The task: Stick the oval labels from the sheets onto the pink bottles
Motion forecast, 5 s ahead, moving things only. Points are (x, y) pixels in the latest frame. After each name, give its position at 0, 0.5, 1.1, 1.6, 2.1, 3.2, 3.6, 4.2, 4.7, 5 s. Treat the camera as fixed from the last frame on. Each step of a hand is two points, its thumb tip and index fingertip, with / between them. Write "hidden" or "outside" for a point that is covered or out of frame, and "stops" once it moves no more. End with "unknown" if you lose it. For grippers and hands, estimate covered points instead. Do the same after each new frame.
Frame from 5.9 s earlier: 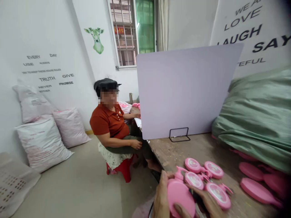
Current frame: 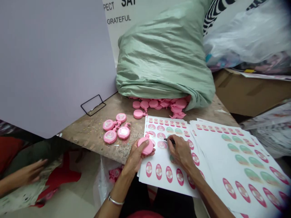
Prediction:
pink pump bottle: (145, 145) (151, 147) (151, 147) (151, 147) (148, 147) (149, 146) (148, 146) (146, 150) (137, 152) (128, 160)
black tweezers: (170, 140) (172, 144) (172, 145) (179, 144) (165, 148) (163, 146) (162, 145) (167, 141) (159, 142) (143, 142)
pink oval label: (162, 145) (162, 145) (162, 145) (165, 141) (150, 146) (149, 145) (148, 146) (146, 149) (137, 152) (127, 159)
left hand: (150, 140)/(149, 139) (156, 141)/(155, 141) (155, 141)/(155, 140) (154, 141)/(154, 140) (140, 136)/(151, 139) (141, 136)/(151, 138) (150, 143)/(151, 140) (150, 153)/(149, 142) (139, 149)/(142, 146) (129, 156)/(130, 153)
right hand: (170, 140)/(168, 141) (171, 143)/(171, 144) (169, 144)/(172, 147) (171, 141)/(175, 143) (156, 145)/(155, 142) (156, 144)/(154, 141) (156, 144)/(156, 141) (158, 140)/(161, 136) (156, 143)/(153, 142) (143, 140)/(137, 139)

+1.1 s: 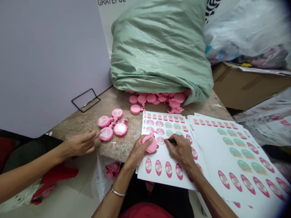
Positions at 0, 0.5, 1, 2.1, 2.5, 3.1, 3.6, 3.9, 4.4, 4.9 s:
pink pump bottle: (150, 144) (149, 144) (146, 144) (147, 144) (146, 144) (145, 148) (135, 151) (125, 159) (114, 160) (115, 157)
black tweezers: (170, 140) (178, 140) (164, 145) (162, 142) (161, 141) (166, 137) (158, 139) (142, 139) (114, 129) (123, 118)
pink oval label: (161, 140) (164, 138) (148, 143) (147, 143) (146, 143) (145, 147) (135, 150) (125, 158) (114, 159) (116, 152)
left hand: (154, 138)/(153, 137) (152, 138)/(153, 137) (138, 134)/(149, 136) (139, 133)/(150, 135) (149, 141)/(149, 137) (149, 151)/(147, 139) (137, 147)/(140, 143) (127, 155)/(128, 151) (121, 156)/(121, 154) (121, 149)/(123, 147)
right hand: (167, 140)/(170, 142) (170, 137)/(173, 139) (155, 142)/(153, 139) (155, 141)/(153, 137) (154, 141)/(154, 137) (157, 137)/(159, 132) (154, 140)/(151, 139) (141, 137)/(135, 136) (111, 126)/(109, 127) (36, 143)/(41, 143)

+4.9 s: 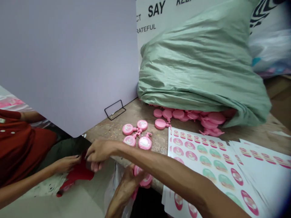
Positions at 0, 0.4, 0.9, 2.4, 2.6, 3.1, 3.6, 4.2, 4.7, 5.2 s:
pink pump bottle: (143, 176) (143, 163) (146, 162) (141, 157) stops
pink pump bottle: (161, 124) (161, 124) (161, 122) (163, 181) (170, 183) (173, 166) (173, 166) (173, 166) (172, 167) (172, 169)
black tweezers: (152, 133) (158, 126) (172, 123) (192, 171) (202, 162) (193, 162) (193, 165) stops
pink oval label: (143, 169) (143, 163) (146, 160) (141, 156) stops
left hand: (150, 168)/(149, 165) (145, 155)/(146, 157) (151, 158)/(147, 154) (171, 175)/(170, 170) (177, 180)/(174, 176) (178, 160)/(176, 158) (178, 160)/(176, 158) (178, 161)/(177, 159) stops
right hand: (82, 144)/(85, 144) (157, 128)/(158, 131) (166, 124)/(170, 124) (190, 175)/(181, 161) (202, 161)/(201, 165) (191, 160)/(190, 161) (190, 163)/(190, 167) (191, 164)/(190, 167) (190, 164)/(191, 167) (188, 164)/(190, 167)

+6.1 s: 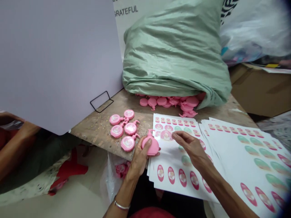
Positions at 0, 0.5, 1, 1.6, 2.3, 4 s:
pink pump bottle: (151, 146) (154, 148) (154, 148) (152, 149) (133, 134) (142, 136)
black tweezers: (180, 137) (172, 149) (171, 149) (172, 141) (164, 121) (167, 128)
pink oval label: (167, 136) (156, 149) (154, 148) (152, 148) hidden (142, 135)
left hand: (151, 140)/(152, 136) (147, 138)/(155, 138) (146, 137)/(154, 136) (153, 143)/(153, 140) (133, 129)/(130, 125) (91, 171)/(86, 171)
right hand: (171, 135)/(171, 137) (162, 146)/(160, 142) (161, 146)/(159, 142) (158, 145)/(165, 134) (161, 122)/(163, 122) (164, 127)/(166, 120)

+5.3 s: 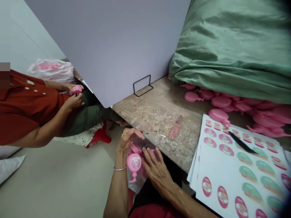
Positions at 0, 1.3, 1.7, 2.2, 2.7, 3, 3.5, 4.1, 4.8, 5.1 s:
pink pump bottle: (218, 115) (220, 114) (233, 181) (237, 158) (240, 152) (239, 152) (241, 151) (254, 156) (253, 157) (263, 158)
black tweezers: (241, 143) (240, 119) (265, 170) (258, 154) (254, 154) (255, 155) (274, 158) (283, 168) (281, 166) (280, 166)
pink oval label: (226, 150) (226, 150) (226, 150) (226, 150) (226, 150) (226, 150) (235, 147) (231, 152) (230, 152) (234, 152)
clear plastic bag of pink bottles: (136, 167) (138, 155) stops
left hand: (134, 127)/(140, 138) (198, 146)/(196, 159) (242, 180)/(233, 176) (243, 155)/(231, 150) (242, 145)/(230, 144) (239, 145)/(230, 144) (239, 144)/(230, 142) (227, 137)/(237, 142) (224, 135)/(235, 140) (237, 143)/(241, 143)
right hand: (145, 166)/(139, 157) (227, 118)/(231, 124) (244, 176)/(235, 168) (254, 152)/(247, 154) (247, 151)/(243, 153) (243, 150)/(245, 154) (256, 150)/(261, 156) (254, 155)/(242, 150) (252, 154)/(241, 149) (251, 154)/(241, 149)

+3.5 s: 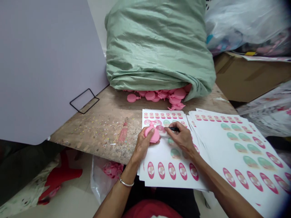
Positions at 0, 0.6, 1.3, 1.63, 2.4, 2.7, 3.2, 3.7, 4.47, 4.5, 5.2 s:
pink pump bottle: (152, 134) (151, 138) (147, 140) (146, 140) (120, 137) (115, 133) (113, 130) stops
pink pump bottle: (132, 97) (132, 97) (132, 97) (132, 97) (132, 97) (131, 98) (131, 122) (140, 137) stops
black tweezers: (173, 128) (169, 136) (165, 136) (164, 136) (152, 113) (138, 99) (140, 117) (159, 128) (157, 131) stops
pink oval label: (161, 129) (153, 136) (149, 138) (149, 138) (123, 136) (120, 133) (118, 132) stops
left hand: (154, 128)/(155, 128) (143, 128)/(153, 127) (140, 128)/(151, 127) (145, 131)/(152, 129) (124, 131)/(125, 135) (117, 128)/(119, 128) (129, 132)/(125, 119) (143, 131)/(143, 131) stops
right hand: (166, 127)/(171, 129) (158, 134)/(157, 132) (155, 135)/(154, 132) (154, 135)/(153, 133) (146, 114)/(147, 111) (134, 101)/(136, 98) (137, 122)/(140, 123) (158, 127)/(158, 128) (154, 131)/(156, 132) stops

